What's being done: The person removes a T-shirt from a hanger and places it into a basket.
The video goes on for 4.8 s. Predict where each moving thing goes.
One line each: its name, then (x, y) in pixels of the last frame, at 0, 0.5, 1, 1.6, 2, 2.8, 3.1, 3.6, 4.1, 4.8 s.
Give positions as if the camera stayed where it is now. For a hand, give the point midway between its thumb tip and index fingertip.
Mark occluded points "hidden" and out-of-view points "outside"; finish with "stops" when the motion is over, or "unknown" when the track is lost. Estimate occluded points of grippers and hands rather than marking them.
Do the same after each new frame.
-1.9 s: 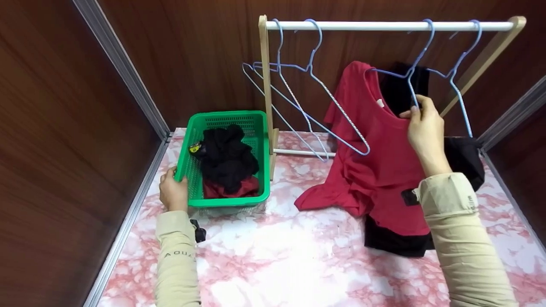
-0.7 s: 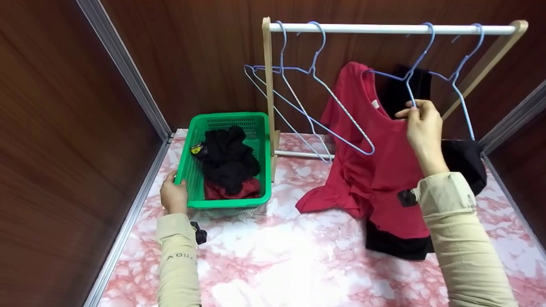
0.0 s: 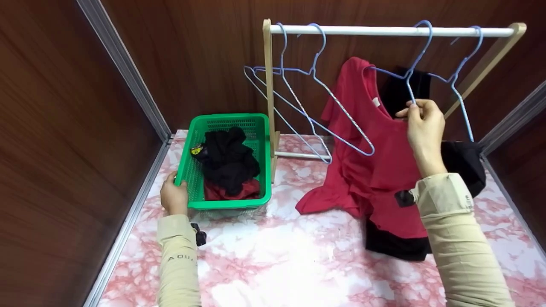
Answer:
red T-shirt: (375, 157) (375, 153) (371, 148) (367, 152) (364, 155) (354, 169) (350, 173) (351, 174) (350, 176) (343, 182)
blue wire hanger: (409, 86) (409, 82) (407, 81) (406, 95) (401, 102) (389, 132) (383, 138) (381, 143) (373, 152) (360, 159)
left hand: (184, 174) (184, 174) (184, 174) (184, 174) (184, 174) (184, 174) (184, 173) (185, 173) (232, 147) (308, 149)
right hand: (414, 101) (414, 97) (410, 96) (408, 106) (404, 102) (390, 133) (385, 132) (383, 135) (375, 146) (358, 157)

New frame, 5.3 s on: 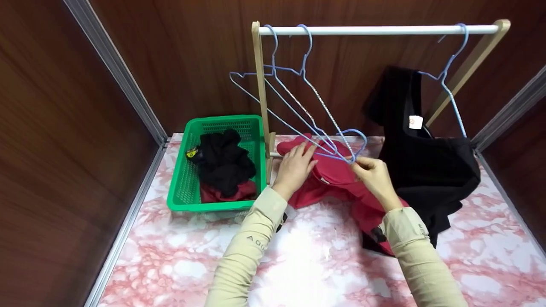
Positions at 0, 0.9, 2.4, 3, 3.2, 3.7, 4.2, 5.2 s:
red T-shirt: (338, 181) (340, 182) (340, 182) (334, 180) (332, 181) (341, 201) (332, 202) (329, 198)
blue wire hanger: (352, 162) (350, 165) (364, 158) (360, 148) (357, 145) (355, 143) (353, 144) (350, 128)
left hand: (321, 150) (292, 156) (284, 159) (302, 156) (312, 154) (348, 178) (328, 170) (318, 178)
right hand: (352, 159) (354, 166) (369, 153) (366, 146) (364, 143) (362, 140) (358, 139) (358, 124)

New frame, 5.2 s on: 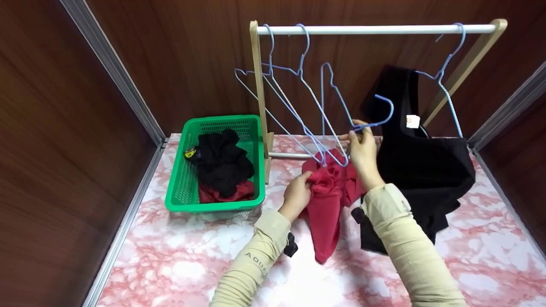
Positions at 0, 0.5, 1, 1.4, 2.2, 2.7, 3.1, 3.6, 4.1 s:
blue wire hanger: (348, 128) (351, 118) (352, 118) (361, 113) (364, 85) (359, 78) (350, 81) (346, 89) (345, 90)
left hand: (316, 178) (320, 184) (314, 194) (317, 196) (315, 207) (316, 206) (316, 207) (313, 206) (310, 192)
right hand: (356, 124) (359, 113) (360, 110) (364, 105) (371, 74) (366, 66) (356, 69) (353, 77) (352, 81)

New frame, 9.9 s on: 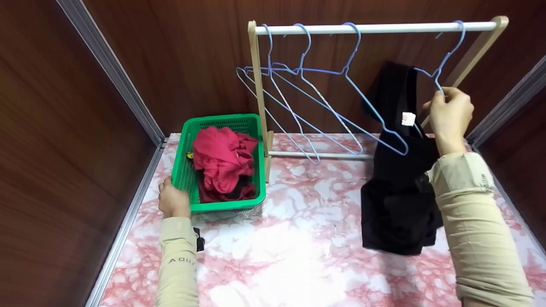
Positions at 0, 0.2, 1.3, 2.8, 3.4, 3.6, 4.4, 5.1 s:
black T-shirt: (404, 172) (404, 172) (406, 171) (406, 171) (395, 176) (393, 179) (389, 189) (387, 195)
blue wire hanger: (436, 82) (436, 81) (445, 78) (457, 93) (436, 118) (431, 126) (417, 154) (405, 164)
left hand: (181, 181) (180, 181) (178, 184) (178, 184) (178, 183) (178, 184) (179, 184) (189, 172)
right hand: (441, 87) (440, 87) (447, 85) (456, 102) (438, 126) (434, 133) (422, 152) (412, 164)

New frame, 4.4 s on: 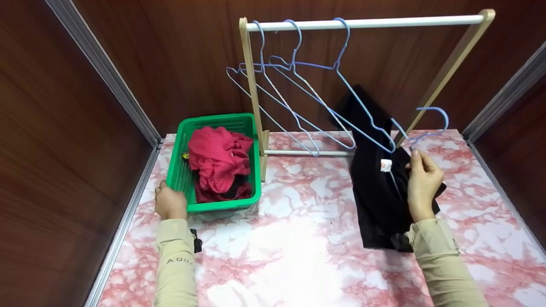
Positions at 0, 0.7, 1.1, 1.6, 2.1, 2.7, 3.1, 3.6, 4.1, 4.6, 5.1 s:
black T-shirt: (384, 184) (383, 190) (383, 192) (382, 195) (381, 195) stops
blue wire hanger: (410, 148) (399, 159) (393, 163) (386, 171) (380, 173) (378, 175) (389, 174) (387, 173) (386, 172) (390, 176) (401, 172)
left hand: (174, 183) (185, 171) (230, 158) (296, 162) (322, 159) (318, 162) (296, 157) (289, 158) (286, 160) stops
right hand: (415, 146) (406, 158) (401, 163) (392, 169) (387, 172) (387, 173) (395, 174) (394, 174) (395, 174) (399, 178) (405, 174)

